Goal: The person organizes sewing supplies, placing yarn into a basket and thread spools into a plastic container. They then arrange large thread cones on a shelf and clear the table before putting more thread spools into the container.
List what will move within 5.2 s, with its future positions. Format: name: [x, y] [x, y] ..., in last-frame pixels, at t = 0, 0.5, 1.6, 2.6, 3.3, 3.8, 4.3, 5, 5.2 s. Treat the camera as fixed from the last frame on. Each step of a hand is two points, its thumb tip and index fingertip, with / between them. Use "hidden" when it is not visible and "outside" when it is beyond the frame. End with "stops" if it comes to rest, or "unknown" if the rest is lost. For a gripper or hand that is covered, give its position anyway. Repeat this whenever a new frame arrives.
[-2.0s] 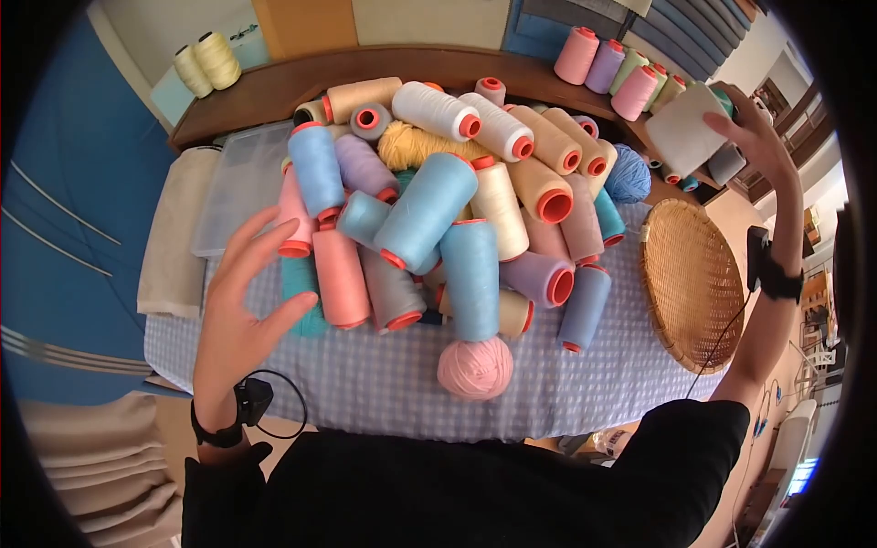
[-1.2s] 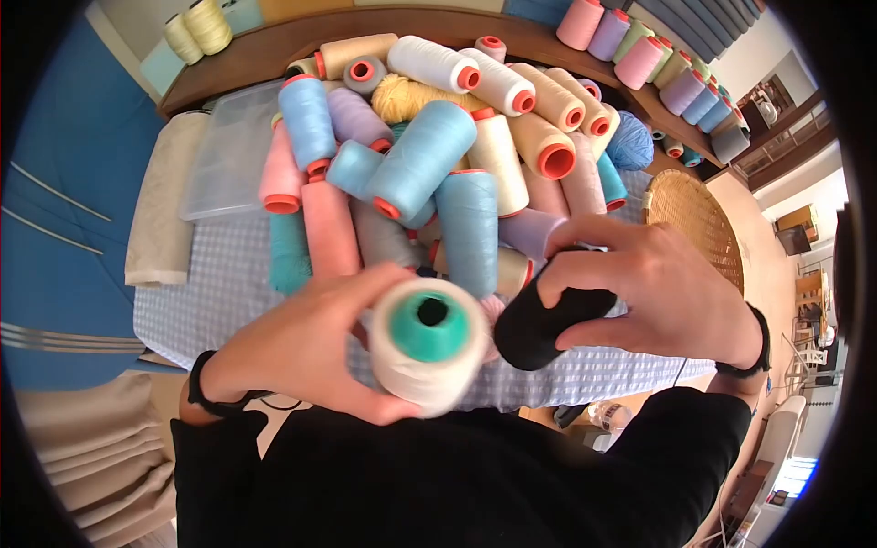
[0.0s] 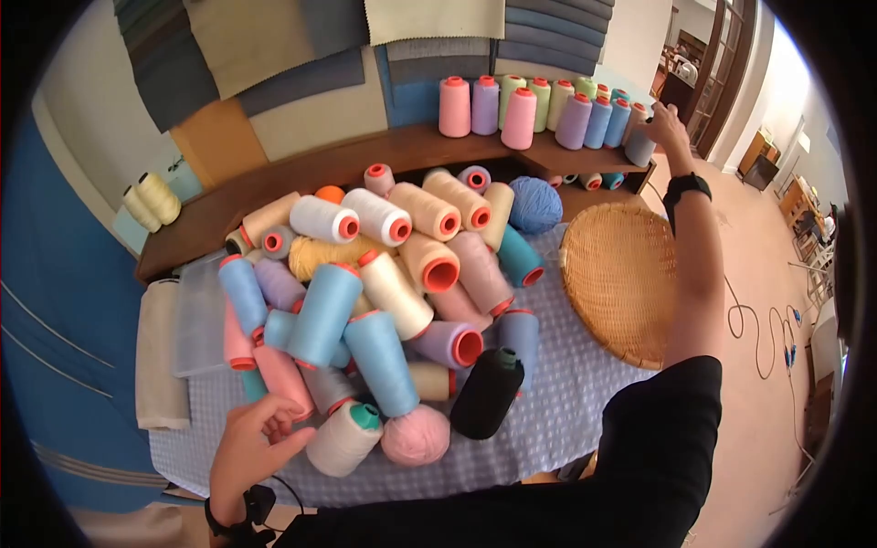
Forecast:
gray thread cone: [641, 142] [641, 142] [562, 282] [528, 290] [528, 290] [528, 290] [527, 313] [518, 331] [518, 331]
tan thread cone: hidden hidden [522, 302] [536, 456] [535, 366] [517, 240] stops
left hand: [311, 438]/[298, 415] [306, 426]/[293, 405] [315, 452]/[308, 418] [314, 462]/[309, 422] [310, 470]/[305, 428] [307, 464]/[301, 423] [311, 462]/[304, 421] [301, 462]/[294, 420] [280, 457]/[271, 414]
right hand: [639, 124]/[653, 106] [635, 121]/[641, 106] [531, 258]/[514, 239] [547, 304]/[532, 256] [537, 388]/[520, 326] [512, 276]/[527, 207] [522, 292]/[528, 233] [496, 100]/[504, 63] [474, 108]/[479, 75]

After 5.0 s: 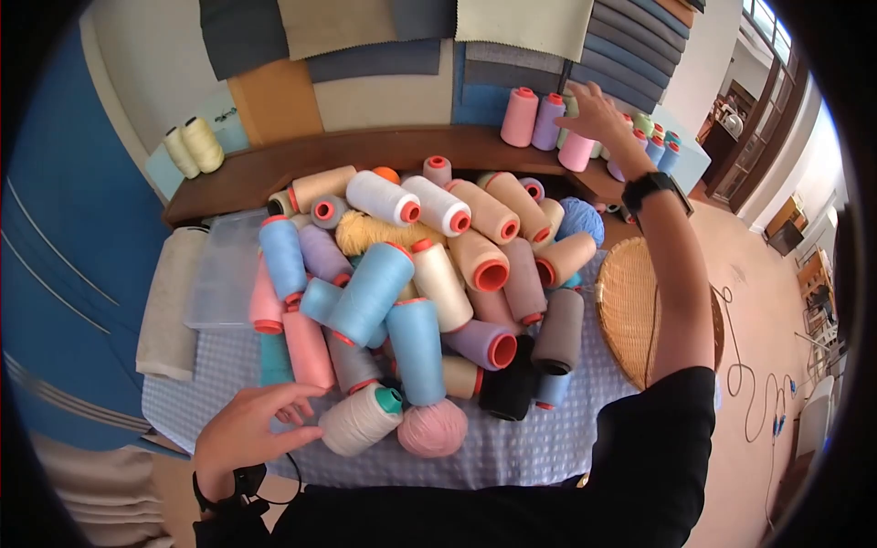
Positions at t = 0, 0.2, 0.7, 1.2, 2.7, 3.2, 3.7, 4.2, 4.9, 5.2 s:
lavender thread cone: [548, 122] [548, 122] [547, 115] [351, 343] [334, 247] stops
light green thread cone: hidden hidden hidden [405, 288] [462, 360] stops
pink thread cone: [577, 148] [577, 148] [578, 152] [451, 384] [533, 329] stops
blue thread cone: [654, 153] [654, 153] [654, 153] [654, 153] [654, 153] [646, 167] [662, 184] [408, 429] [273, 335] [226, 253]
blue thread cone: [669, 160] [669, 160] [669, 160] [669, 160] [669, 160] [662, 174] [676, 194] [370, 376] [439, 292] [449, 267]
left hand: [319, 437]/[319, 393] [299, 429]/[297, 383] [286, 419]/[282, 376] [347, 389]/[325, 270] [354, 423]/[367, 373] [327, 401]/[335, 349] [312, 396]/[310, 346] [375, 480]/[378, 336] [259, 359]/[264, 307] [216, 254]/[209, 240]
right hand: [563, 120]/[576, 86] [539, 122]/[548, 92] [548, 111]/[566, 87] [370, 352]/[360, 279] [640, 142]/[661, 124] [644, 150]/[658, 142] [626, 177]/[632, 162] [458, 458]/[414, 368] [438, 256]/[441, 242] [462, 260]/[449, 216]

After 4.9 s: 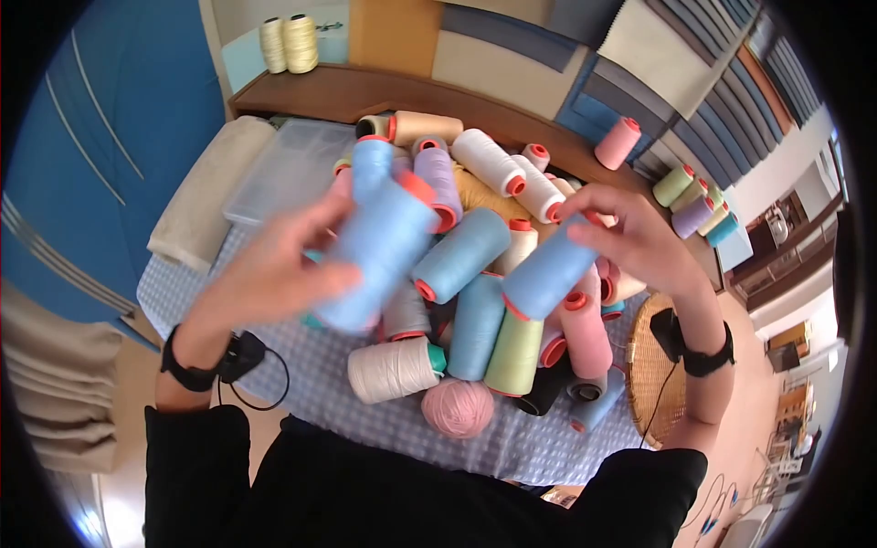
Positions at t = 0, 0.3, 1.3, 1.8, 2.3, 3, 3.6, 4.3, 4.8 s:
blue thread cone: [375, 252] [313, 152] [306, 163] stops
blue thread cone: [551, 270] [548, 251] stops
cream thread cone: hidden hidden [685, 198] [666, 182] [465, 166] [500, 191] stops
lavender thread cone: [692, 216] [692, 216] [686, 221] [693, 216] [595, 162] [589, 180] stops
pink thread cone: [617, 142] [617, 142] [617, 142] [617, 142] [617, 143] [617, 143] [646, 198] [627, 220] [627, 220]
light green thread cone: [673, 185] [673, 185] [673, 185] [673, 185] [673, 185] [673, 185] [673, 185] [672, 187] [610, 136]
left hand: [359, 274]/[364, 219] [305, 148]/[296, 132] [307, 180]/[293, 153] [317, 169]/[307, 122] [475, 222]/[479, 143] [481, 198]/[499, 151] [483, 220]/[511, 163] [450, 218]/[477, 149] [486, 211]/[486, 99]
right hand: [568, 238]/[565, 226] [565, 250]/[563, 205] [689, 201]/[703, 182] [694, 176]/[691, 151] [608, 94]/[603, 85] [634, 141]/[645, 127] [655, 185]/[663, 176] [674, 180]/[687, 162] [643, 112]/[639, 98]

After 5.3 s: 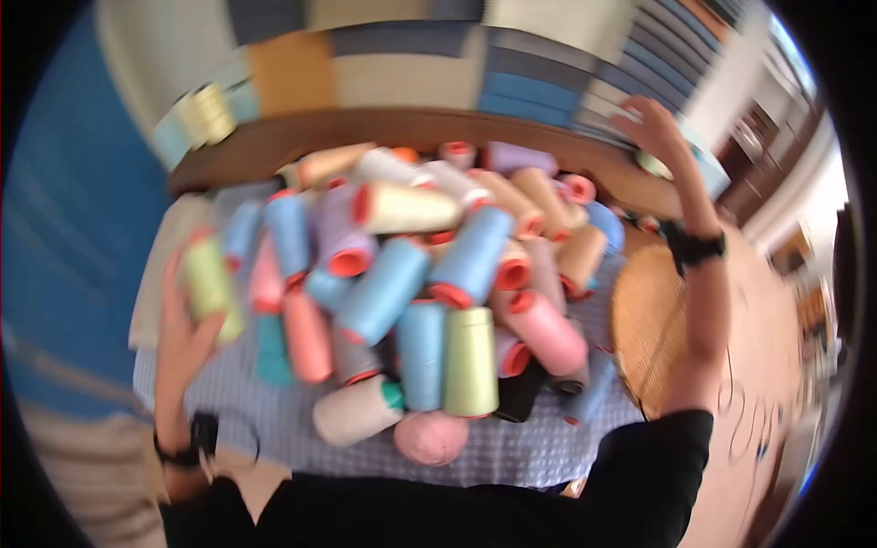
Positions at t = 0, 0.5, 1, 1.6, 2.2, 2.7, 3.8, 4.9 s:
light green thread cone: [211, 285] [228, 345] stops
light green coreless thread spool: [659, 149] [659, 149] [654, 150] [583, 134] [360, 430] [172, 365] [172, 336] hidden
pale yellow thread cone: [678, 155] [678, 155] [665, 164] [546, 134] [430, 428] [230, 351] hidden [158, 333]
turquoise thread cone: [685, 168] [685, 168] [685, 168] [685, 168] [685, 168] [684, 165] [215, 220] [182, 293]
left hand: [215, 314]/[182, 246] [241, 363]/[221, 333] [244, 360]/[216, 324] [256, 334]/[215, 251] [393, 480]/[421, 334] [155, 365]/[184, 282] [183, 334]/[163, 306] [187, 332]/[158, 306]
right hand: [614, 118]/[625, 106] [657, 143]/[683, 131] [651, 140]/[672, 127] [603, 137]/[569, 107] [522, 184]/[503, 192] [689, 158]/[696, 146] [224, 168]/[248, 168] [176, 305]/[193, 284]

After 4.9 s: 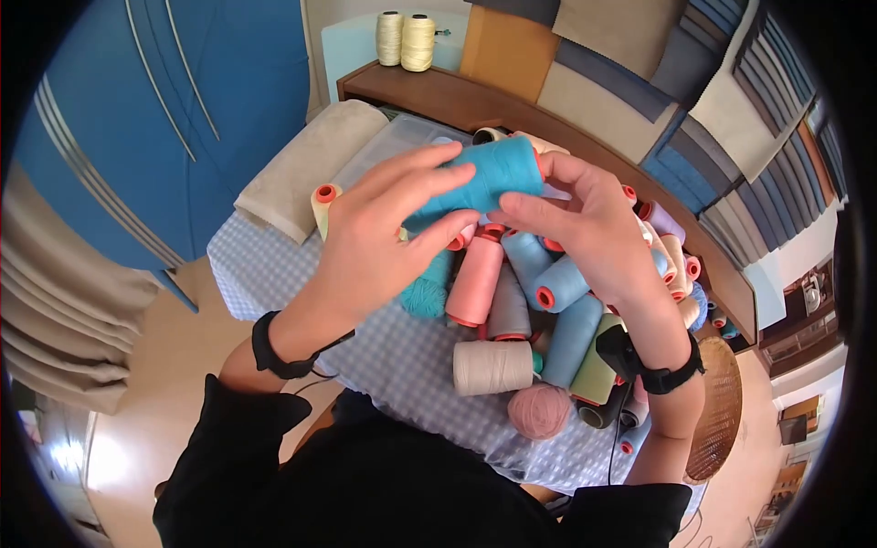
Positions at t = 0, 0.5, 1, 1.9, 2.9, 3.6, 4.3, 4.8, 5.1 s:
turquoise thread cone: [477, 181] [540, 177] [537, 299] [518, 278] [491, 205] [484, 228] [489, 222] [482, 216] [485, 224]
left hand: [463, 218]/[463, 176] [481, 218]/[490, 219] [449, 146]/[462, 131] [499, 335]/[510, 251] [473, 234]/[444, 183] [466, 240]/[453, 207] [460, 225]/[458, 203] [452, 220]/[448, 205] [442, 214]/[450, 211]
right hand: [509, 189]/[502, 182] [558, 210]/[563, 191] [575, 324]/[580, 289] [606, 261]/[601, 249] [508, 350]/[499, 365] [519, 341]/[520, 344] [512, 284]/[500, 268] [502, 278]/[503, 277] [512, 287]/[504, 277]

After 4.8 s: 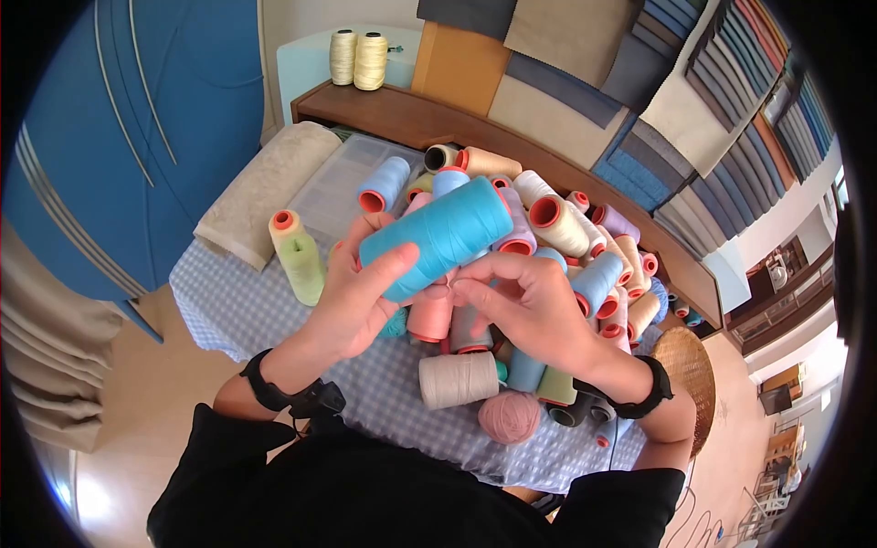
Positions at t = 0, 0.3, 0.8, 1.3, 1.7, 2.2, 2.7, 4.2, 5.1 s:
light green thread cone: [351, 262] [351, 262] [351, 262] [351, 262] [351, 262] [351, 262] [351, 262] [343, 276] [415, 85]
turquoise thread cone: [436, 238] [439, 246] [431, 267] [377, 92] [387, 78] [393, 73] stops
left hand: [407, 244]/[403, 228] [397, 239]/[405, 234] [434, 299]/[439, 246] [386, 105]/[382, 87] [395, 86]/[383, 76] [394, 91]/[382, 90] [617, 194]/[664, 161] [287, 282]/[300, 233] [303, 280]/[300, 242]
right hand: [458, 295]/[460, 294] [469, 302]/[461, 293] [501, 262]/[482, 216] [555, 278]/[553, 257] [569, 266]/[569, 248] [576, 204]/[578, 199] [552, 137]/[555, 143] [352, 286]/[336, 258] [409, 81]/[421, 63]

